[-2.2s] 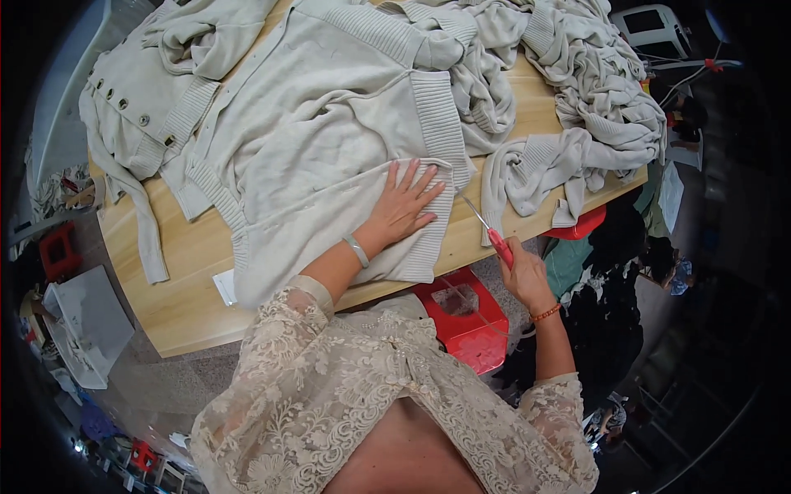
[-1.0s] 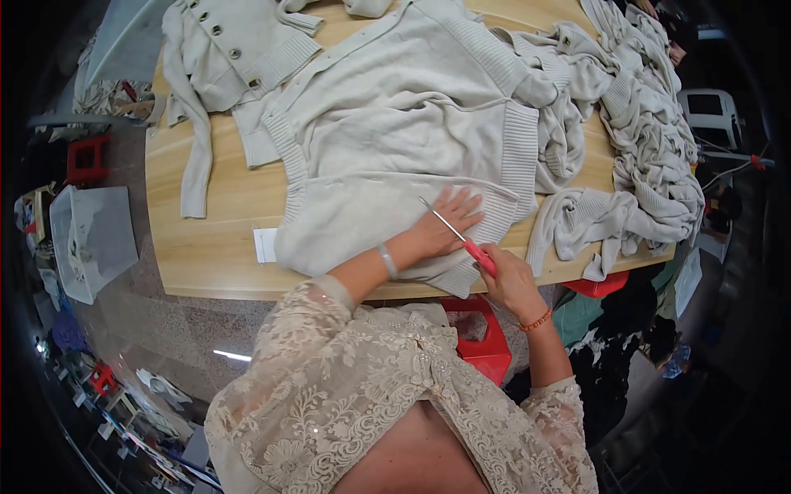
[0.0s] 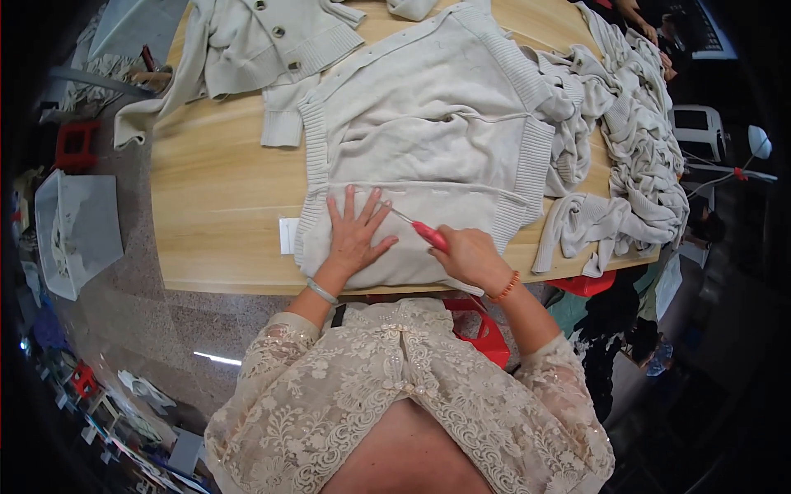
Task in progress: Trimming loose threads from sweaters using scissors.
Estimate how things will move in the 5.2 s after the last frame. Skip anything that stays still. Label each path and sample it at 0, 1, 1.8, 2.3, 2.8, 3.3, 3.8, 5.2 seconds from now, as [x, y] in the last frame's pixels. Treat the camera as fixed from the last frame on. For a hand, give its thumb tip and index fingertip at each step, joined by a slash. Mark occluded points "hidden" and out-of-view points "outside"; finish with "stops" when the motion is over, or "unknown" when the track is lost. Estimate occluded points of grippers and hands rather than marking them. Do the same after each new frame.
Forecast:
red-handled thread trimming tool: [420, 228] [523, 54] [565, 69] [507, 202] [548, 203] [453, 262] [382, 267] [437, 296]
cream buttoned knit cardigan: [418, 161] [417, 145] [417, 161] [408, 202] stops
left hand: [393, 239]/[388, 203] [299, 137]/[284, 122] [263, 175]/[265, 161] [294, 243]/[304, 228] [291, 240]/[298, 230] [299, 245]/[302, 234] [305, 245]/[309, 236] [378, 250]/[380, 241]
right hand: [427, 252]/[437, 241] [512, 77]/[518, 89] [555, 100]/[557, 100] [496, 229]/[510, 229] [526, 224]/[540, 209] [472, 273]/[466, 257] [398, 286]/[398, 272] [443, 316]/[452, 309]

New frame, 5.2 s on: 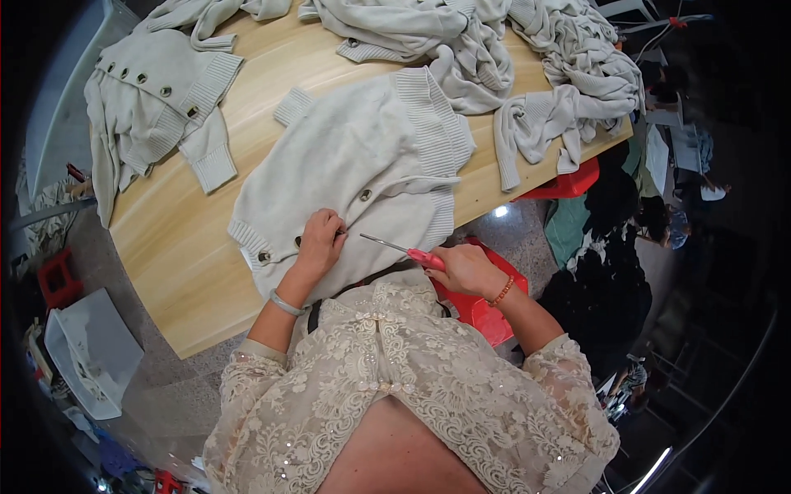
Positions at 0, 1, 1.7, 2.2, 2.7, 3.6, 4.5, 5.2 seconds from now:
red-handled thread trimming tool: [415, 256] [444, 246] [466, 242] [489, 237] [488, 234] [468, 209] [347, 178] [319, 141]
cream buttoned knit cardigan: [350, 179] [338, 170] [330, 176] [331, 171] [331, 173] [339, 178] [254, 228] [143, 93]
left hand: [343, 235]/[341, 226] [375, 214]/[373, 208] [392, 214]/[398, 200] [430, 201]/[432, 190] [434, 198]/[437, 191] [290, 230]/[254, 251] [175, 271]/[91, 248] unknown
right hand: [429, 272]/[436, 262] [459, 262]/[459, 254] [481, 257]/[483, 250] [499, 254]/[504, 248] [500, 248]/[503, 238] [477, 221]/[477, 211] [349, 195]/[328, 182] [339, 154]/[340, 143]

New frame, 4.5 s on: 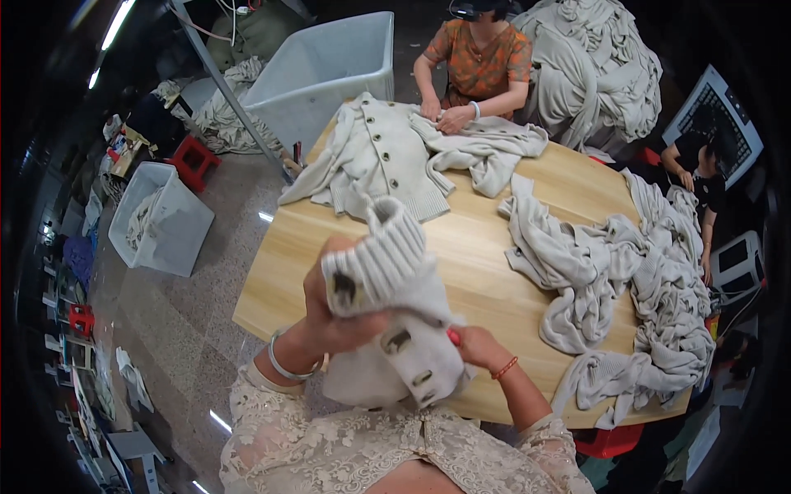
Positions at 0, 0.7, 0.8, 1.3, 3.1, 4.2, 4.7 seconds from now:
red-handled thread trimming tool: [454, 336] [455, 301] [502, 337] [535, 389] [539, 338] [691, 432] hidden
cream buttoned knit cardigan: [389, 315] [385, 164] stops
cream buttoned knit cardigan: [569, 266] [569, 266] [569, 266] [558, 263] [484, 357] [537, 404] [598, 365]
left hand: [389, 298]/[377, 255] [378, 91]/[367, 71] [465, 209]/[473, 184] [514, 277]/[521, 272] [502, 331]/[508, 314] [524, 371]/[519, 363] [588, 341]/[583, 310]
right hand: [447, 346]/[440, 330] [460, 318]/[465, 312] [499, 348]/[504, 352] [533, 400]/[534, 402] [520, 348]/[516, 359] [663, 442]/[672, 425] [722, 406]/[727, 396]

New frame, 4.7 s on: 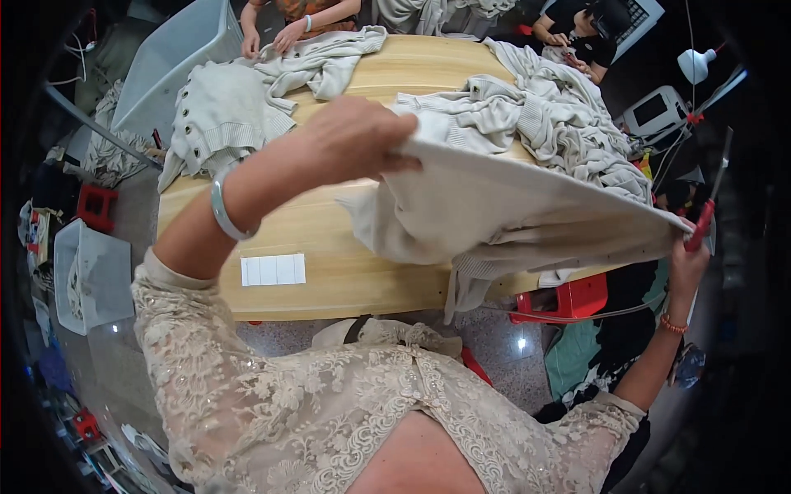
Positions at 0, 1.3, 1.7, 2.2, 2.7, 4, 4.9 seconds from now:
red-handled thread trimming tool: [707, 212] [406, 262] [440, 237] [479, 227] [470, 201] [486, 263] [447, 267]
cream buttoned knit cardigan: [494, 216] [340, 213] [356, 218] [362, 215] [366, 211] [374, 213] [344, 200]
left hand: [419, 170]/[394, 140] [270, 246]/[262, 224] [287, 282]/[276, 261] [297, 273]/[291, 263] [278, 261]/[273, 250] [443, 268]/[454, 248] [359, 248]/[345, 221]
right hand: [680, 229]/[681, 218] [406, 283]/[422, 272] [443, 255]/[449, 246] [472, 248]/[473, 241] [484, 219]/[490, 223] [486, 279]/[495, 275] [456, 280]/[455, 269]

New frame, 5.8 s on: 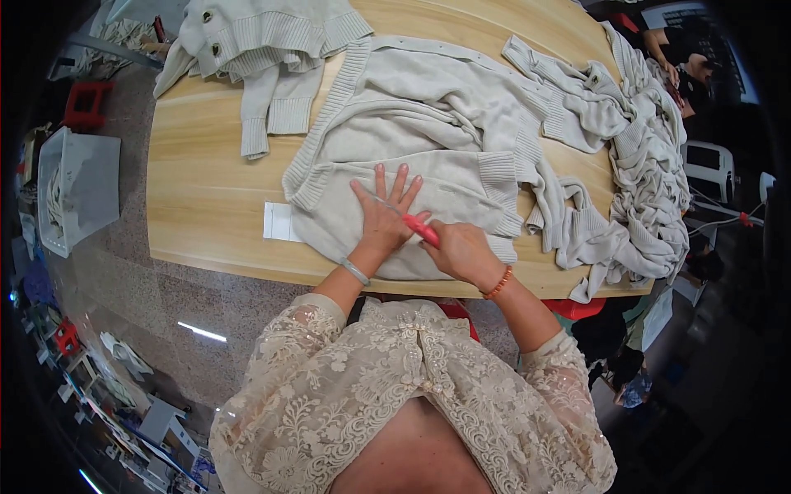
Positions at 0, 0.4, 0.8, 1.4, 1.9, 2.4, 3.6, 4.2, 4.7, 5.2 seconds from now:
red-handled thread trimming tool: [413, 224] [402, 231] [503, 274] [514, 280] [551, 286] [535, 295] [567, 116] [550, 108] [535, 265] [418, 269]
cream buttoned knit cardigan: [414, 154] [418, 158] [421, 167] [431, 160] [454, 172] [429, 167] [420, 170] [411, 174] [405, 221] [392, 219]
left hand: [425, 215]/[419, 180] [417, 214]/[414, 177] [413, 224]/[407, 189] [453, 182]/[447, 147] [510, 233]/[527, 224] [488, 257]/[507, 237] [360, 152]/[358, 128] [334, 101]/[336, 89] [313, 242]/[321, 227] [311, 227]/[312, 222]
right hand: [423, 244]/[431, 230] [412, 254]/[424, 247] [499, 293]/[507, 289] [513, 295]/[518, 281] [543, 297]/[549, 286] [531, 312]/[535, 302] [551, 126]/[549, 139] [531, 122]/[540, 128] [537, 280]/[546, 272] [435, 283]/[435, 272]

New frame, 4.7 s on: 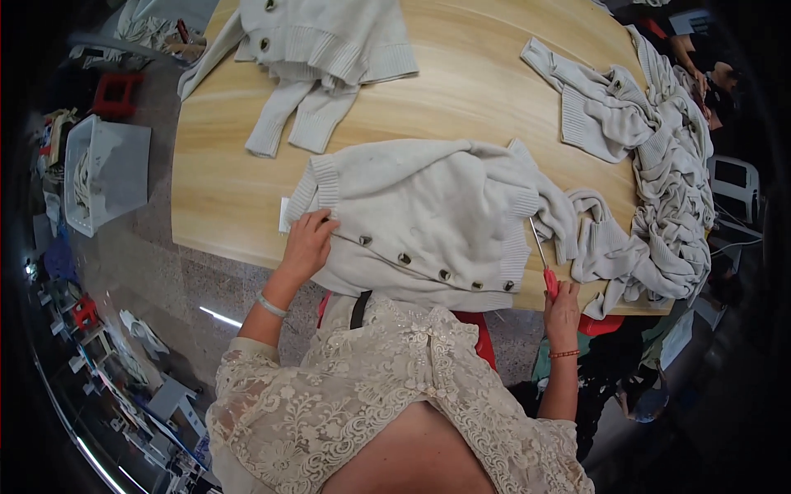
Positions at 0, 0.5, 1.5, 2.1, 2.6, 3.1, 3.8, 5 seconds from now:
red-handled thread trimming tool: [549, 275] [427, 271] [416, 273] [436, 298] [484, 310] [477, 319] [504, 331] [502, 323]
left hand: [327, 237]/[335, 223] [327, 223]/[328, 218] [358, 238]/[359, 225] [388, 245]/[390, 241] [426, 265]/[435, 252] [430, 266]/[438, 252] [480, 280]/[488, 268] [486, 273]/[494, 264]
right hand: [549, 291]/[559, 284] [442, 287]/[444, 275] [428, 295]/[434, 287] [445, 318]/[452, 313] [488, 327]/[493, 323] [483, 336]/[489, 330] [503, 346]/[508, 343] [497, 343]/[503, 338]

